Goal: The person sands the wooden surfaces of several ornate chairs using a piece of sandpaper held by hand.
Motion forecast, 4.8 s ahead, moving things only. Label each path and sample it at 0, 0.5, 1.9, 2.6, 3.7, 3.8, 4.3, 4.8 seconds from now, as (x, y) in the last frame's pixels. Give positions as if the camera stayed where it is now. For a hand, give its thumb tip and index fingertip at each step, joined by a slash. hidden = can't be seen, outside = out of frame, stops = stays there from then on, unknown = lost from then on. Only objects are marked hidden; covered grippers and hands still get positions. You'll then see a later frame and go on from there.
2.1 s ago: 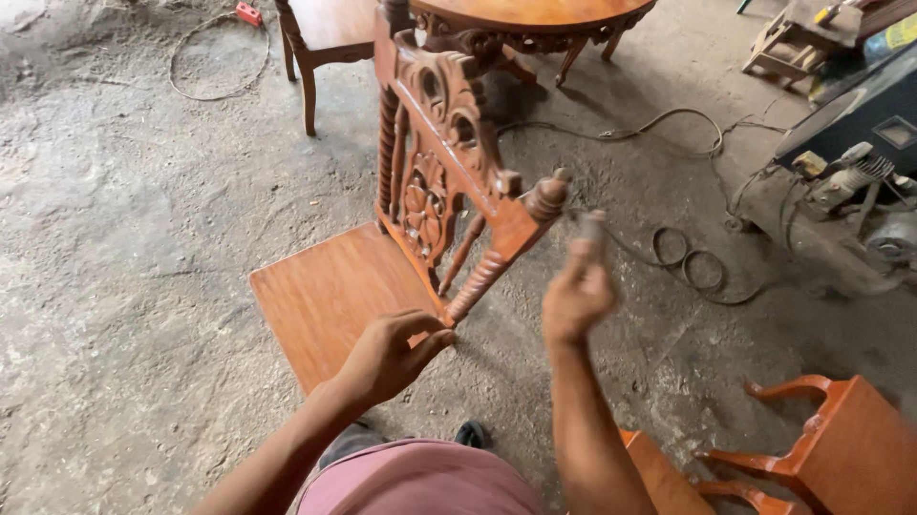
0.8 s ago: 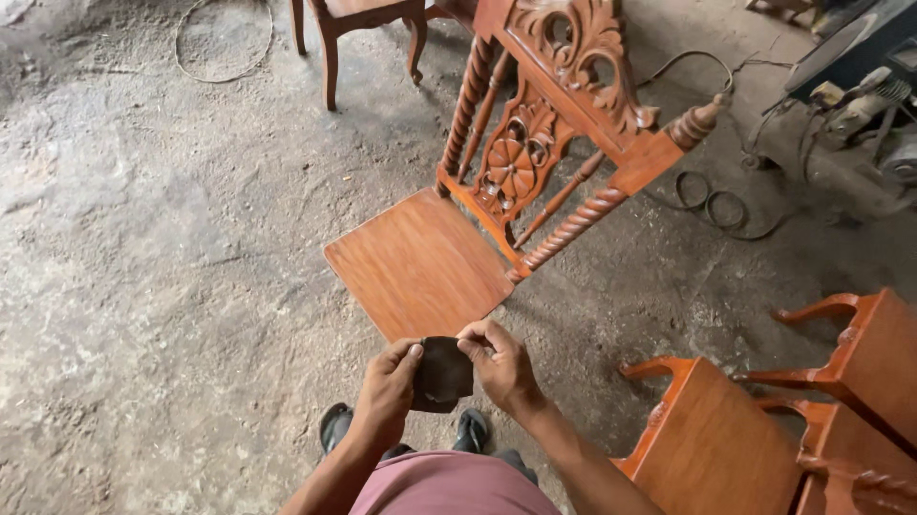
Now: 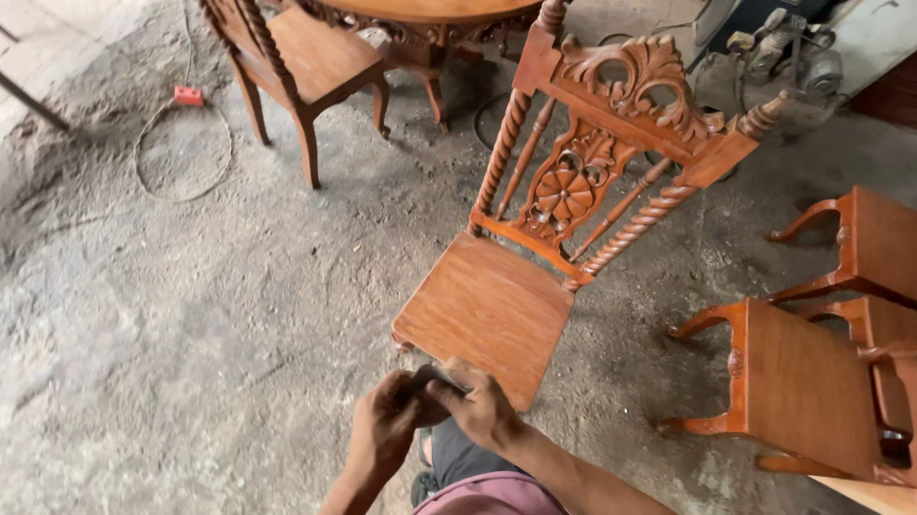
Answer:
dark gray piece of sandpaper: (427, 386) (417, 257) (557, 103) (551, 124) outside (630, 29) (593, 81) (589, 88)
left hand: (421, 397)/(424, 388) (404, 260)/(407, 256) outside outside (553, 43)/(572, 44) (551, 30)/(569, 32) outside (673, 16)/outside
right hand: (431, 390)/(426, 379) (420, 251)/(418, 247) (556, 108)/(563, 113) (543, 118)/(559, 121) (623, 17)/outside (625, 41)/(636, 6) (589, 77)/(602, 72) (594, 91)/(605, 90)

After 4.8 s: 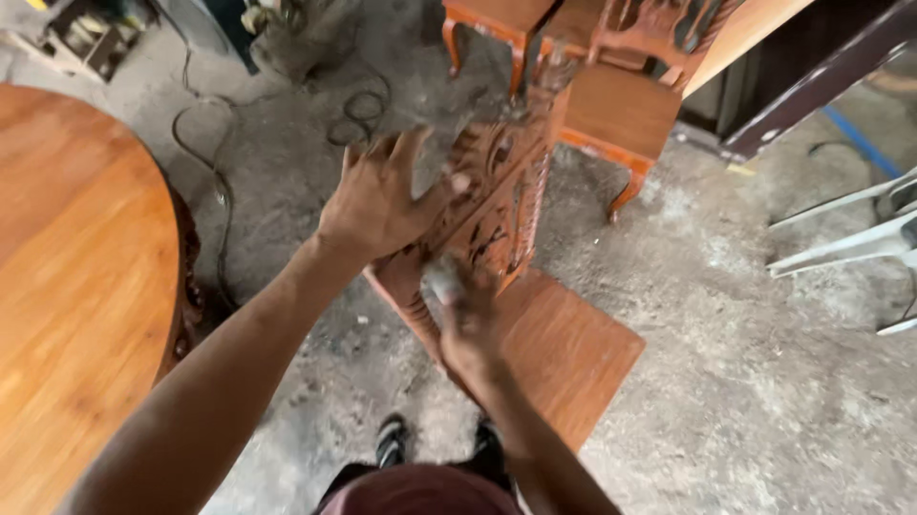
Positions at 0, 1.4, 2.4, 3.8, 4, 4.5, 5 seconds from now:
dark gray piece of sandpaper: (444, 279) (451, 339) (407, 342) (437, 371) (393, 318) (474, 380) (475, 372)
left hand: (453, 177)/(421, 122) (425, 212)/(396, 231) (409, 221)/(378, 239) (377, 212)/(374, 218) (382, 211)/(371, 222) (366, 201)/(346, 198) (415, 275)/(407, 277)
right hand: (457, 275)/(452, 259) (441, 347)/(440, 336) (413, 350)/(428, 334) (429, 366)/(441, 352) (391, 330)/(408, 308) (469, 377)/(475, 364) (463, 378)/(472, 363)

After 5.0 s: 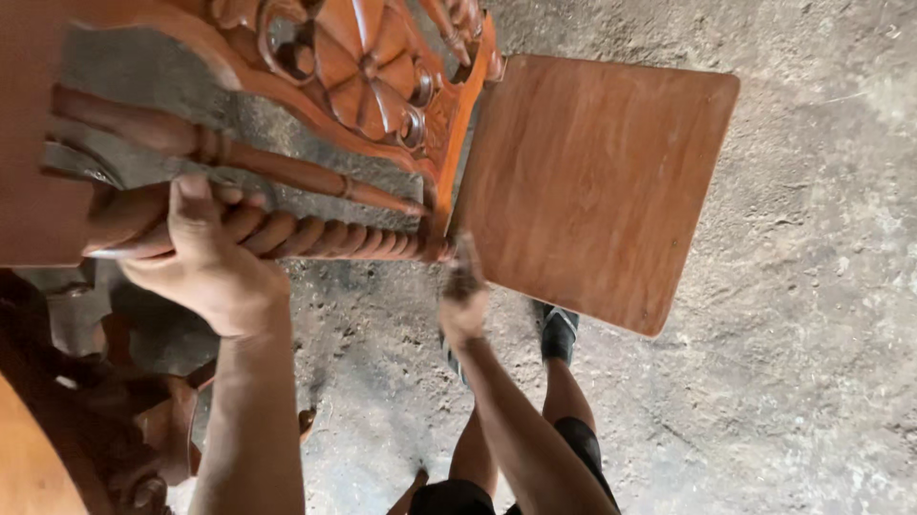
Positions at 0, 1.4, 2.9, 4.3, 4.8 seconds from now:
dark gray piece of sandpaper: (463, 252) (447, 172) outside hidden hidden
left hand: (180, 172)/(196, 179) (208, 156)/(215, 169) outside unknown
right hand: (450, 268)/(454, 242) (451, 155)/(451, 135) outside unknown

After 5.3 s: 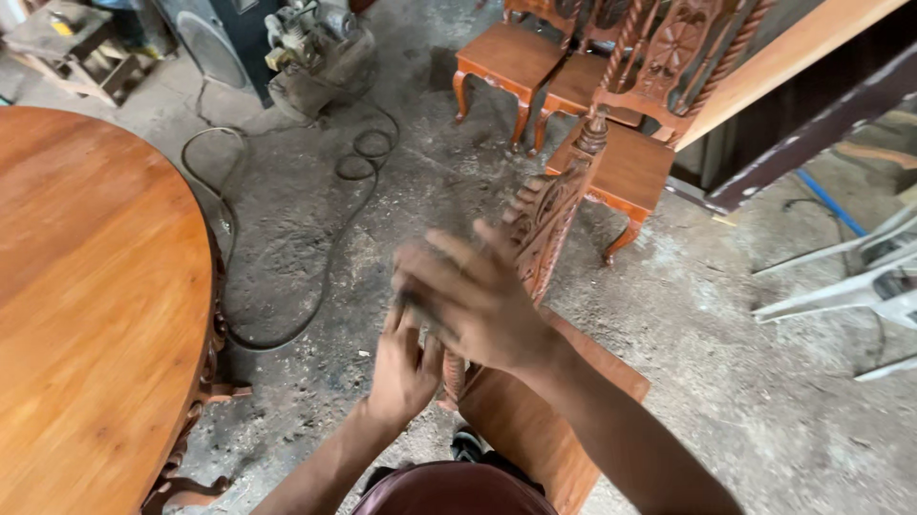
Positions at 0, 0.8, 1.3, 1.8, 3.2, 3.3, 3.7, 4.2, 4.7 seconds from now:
dark gray piece of sandpaper: (415, 298) (481, 410) (575, 255) (544, 202) (481, 279) (510, 272) (508, 285) (483, 294) (478, 264)
left hand: (425, 320)/(428, 286) (470, 386)/(473, 391) (532, 191)/(509, 145) (491, 145)/(456, 140) (477, 146)/(423, 141) (474, 143)/(422, 140) (465, 148)/(424, 147) (472, 145)/(434, 158) (469, 149)/(433, 168)
right hand: (426, 299)/(415, 279) (492, 414)/(488, 380) (562, 267)/(555, 255) (539, 211)/(542, 189) (487, 285)/(480, 276) (497, 278)/(487, 269) (497, 290)/(495, 275) (483, 295)/(487, 280) (470, 275)/(469, 270)

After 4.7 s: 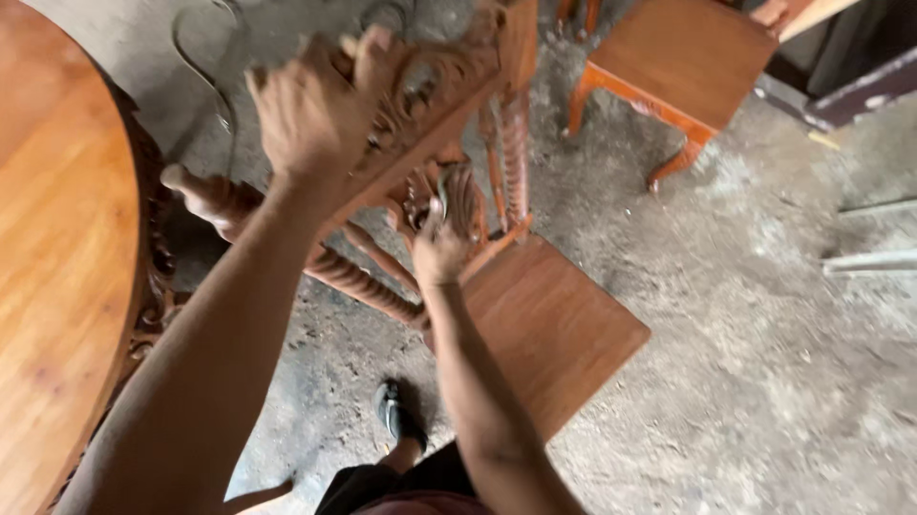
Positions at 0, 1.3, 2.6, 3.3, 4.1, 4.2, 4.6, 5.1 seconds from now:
dark gray piece of sandpaper: (444, 197) (483, 296) (414, 265) (493, 192) (593, 426) (598, 465) outside outside
left hand: (376, 38)/(340, 67) (381, 35)/(341, 80) (389, 19)/(346, 57) (378, 24)/(340, 65) (433, 93)/(372, 46) (445, 115)/(377, 43) (444, 179)/(394, 108) outside
right hand: (432, 212)/(434, 204) (489, 280)/(484, 281) (398, 266)/(395, 260) (487, 195)/(486, 197) (595, 434)/(592, 435) (604, 477)/(604, 469) outside outside

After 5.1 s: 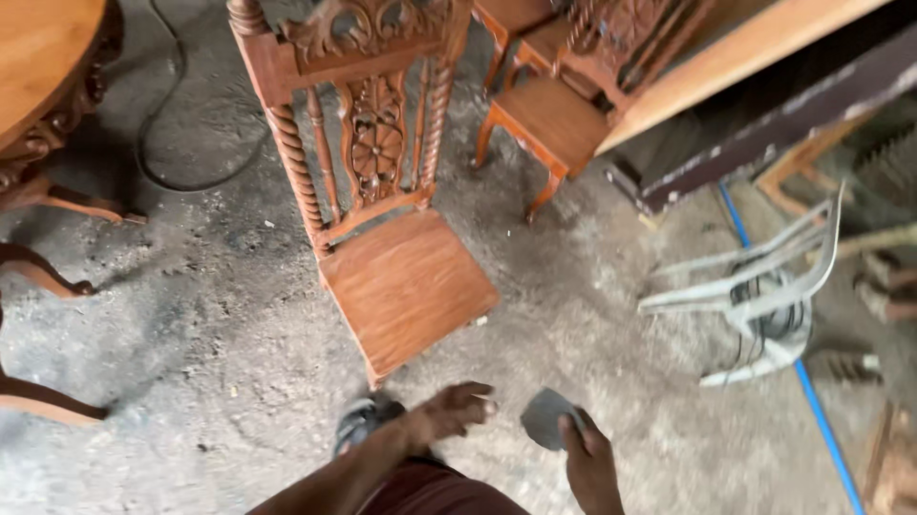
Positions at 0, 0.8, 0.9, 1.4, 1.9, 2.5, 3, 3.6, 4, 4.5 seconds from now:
dark gray piece of sandpaper: (550, 419) (638, 248) (643, 242) (581, 179) (436, 209) (379, 159) (378, 192) (371, 256) (376, 232) (370, 144)
left hand: (485, 405)/(491, 393) (634, 242)/(642, 238) (642, 233)/(648, 229) (577, 182)/(578, 175) (432, 208)/(434, 202) (383, 143)/(365, 144) (380, 182)/(368, 192) (369, 233)/(371, 233) (369, 224)/(367, 224) (383, 146)/(381, 148)
right hand: (564, 417)/(562, 417) (652, 241)/(652, 227) (655, 227)/(656, 217) (591, 165)/(588, 159) (483, 19)/(475, 3) outside outside outside (381, 1)/(386, 3) outside

